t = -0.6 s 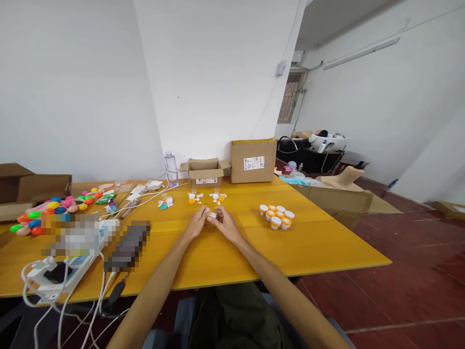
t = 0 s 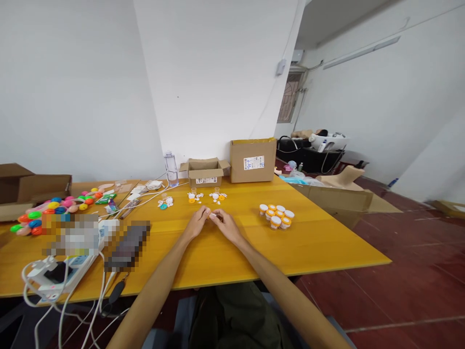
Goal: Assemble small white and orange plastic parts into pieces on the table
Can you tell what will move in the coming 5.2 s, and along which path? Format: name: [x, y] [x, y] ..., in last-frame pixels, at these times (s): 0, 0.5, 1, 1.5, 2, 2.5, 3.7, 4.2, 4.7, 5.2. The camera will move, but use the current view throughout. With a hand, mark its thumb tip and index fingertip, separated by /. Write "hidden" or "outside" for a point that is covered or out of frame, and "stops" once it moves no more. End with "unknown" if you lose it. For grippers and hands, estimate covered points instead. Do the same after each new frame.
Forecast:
left hand: [210, 209]/[208, 218] [210, 209]/[207, 218] [210, 209]/[208, 217] [210, 209]/[209, 218] [210, 209]/[208, 218] [201, 201]/[200, 213] [205, 207]/[200, 208] [206, 214]/[205, 208] [207, 218]/[208, 215] [208, 222]/[213, 212]
right hand: [208, 216]/[210, 217] [207, 220]/[211, 214] [208, 220]/[211, 212] [208, 220]/[211, 215] [208, 221]/[210, 217] [212, 217]/[214, 215] [211, 224]/[209, 216] [212, 223]/[207, 217] [219, 220]/[218, 210] [212, 220]/[207, 218]

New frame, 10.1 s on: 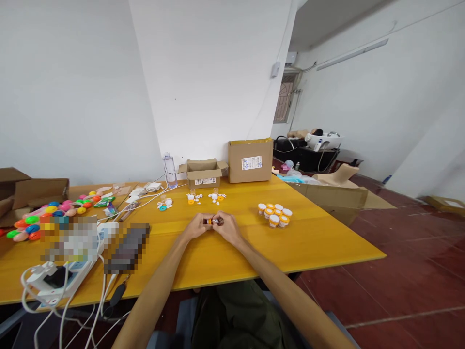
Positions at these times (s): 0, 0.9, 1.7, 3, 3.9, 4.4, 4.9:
orange plastic cap: [209, 221] [209, 221] [208, 221] [202, 219] [202, 217] stops
small clear plastic cup: [215, 221] [215, 221] [214, 221] [216, 218] [218, 215] [222, 214] [223, 212]
right hand: [213, 225]/[212, 224] [212, 225]/[211, 224] [211, 224]/[210, 224] [211, 218]/[208, 217] [218, 213]/[209, 212] [218, 214]/[215, 207] [222, 216]/[216, 211]

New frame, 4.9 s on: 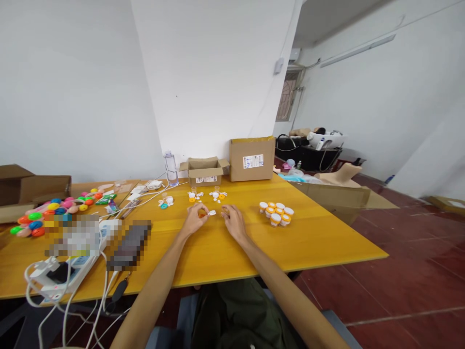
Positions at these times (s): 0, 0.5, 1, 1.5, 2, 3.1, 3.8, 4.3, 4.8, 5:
left hand: [207, 215]/[207, 216] [211, 214]/[209, 216] [214, 216]/[213, 217] [214, 215]/[214, 214] [213, 211]/[212, 214] [213, 212]/[213, 211] [216, 215]/[212, 215] [215, 214]/[214, 213] [215, 218]/[216, 217] [217, 220]/[218, 220]
right hand: [223, 214]/[218, 209] [214, 213]/[212, 212] [214, 212]/[214, 213] [213, 215]/[210, 216] [214, 215]/[210, 217] [211, 212]/[214, 221] [214, 210]/[216, 222] [215, 209]/[217, 221] [224, 204]/[220, 216] [229, 202]/[222, 213]

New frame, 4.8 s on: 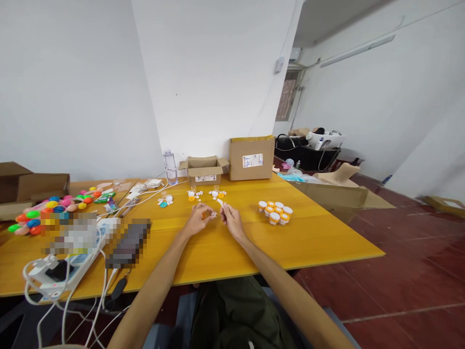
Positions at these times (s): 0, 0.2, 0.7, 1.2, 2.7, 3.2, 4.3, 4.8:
right hand: [223, 202]/[220, 215] [228, 201]/[221, 212] [224, 201]/[219, 212] [213, 211]/[212, 213] [215, 208]/[217, 221] [220, 209]/[217, 218] [221, 211]/[221, 218] [225, 207]/[221, 208]

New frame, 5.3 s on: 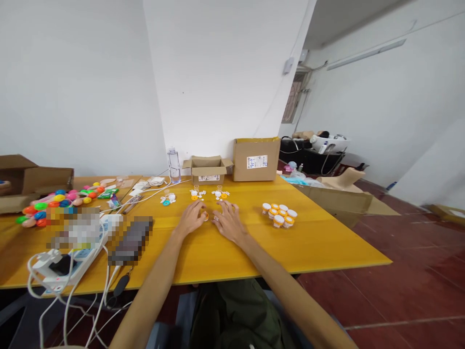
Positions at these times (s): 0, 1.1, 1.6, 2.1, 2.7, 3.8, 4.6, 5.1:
orange plastic cap: hidden [206, 219] [206, 218] [207, 218] [212, 209] [211, 220] stops
left hand: [204, 213]/[208, 211] [207, 224]/[209, 221] [205, 224]/[210, 218] [206, 223]/[210, 219] [206, 224]/[208, 220] [203, 223]/[209, 218] [204, 219]/[205, 220] [203, 218]/[204, 222]
right hand: [213, 219]/[212, 216] [208, 222]/[205, 223] [205, 220]/[206, 223] [206, 219]/[206, 222] [214, 213]/[212, 215] [210, 222]/[210, 224] [211, 222]/[212, 222] [211, 221]/[211, 218]

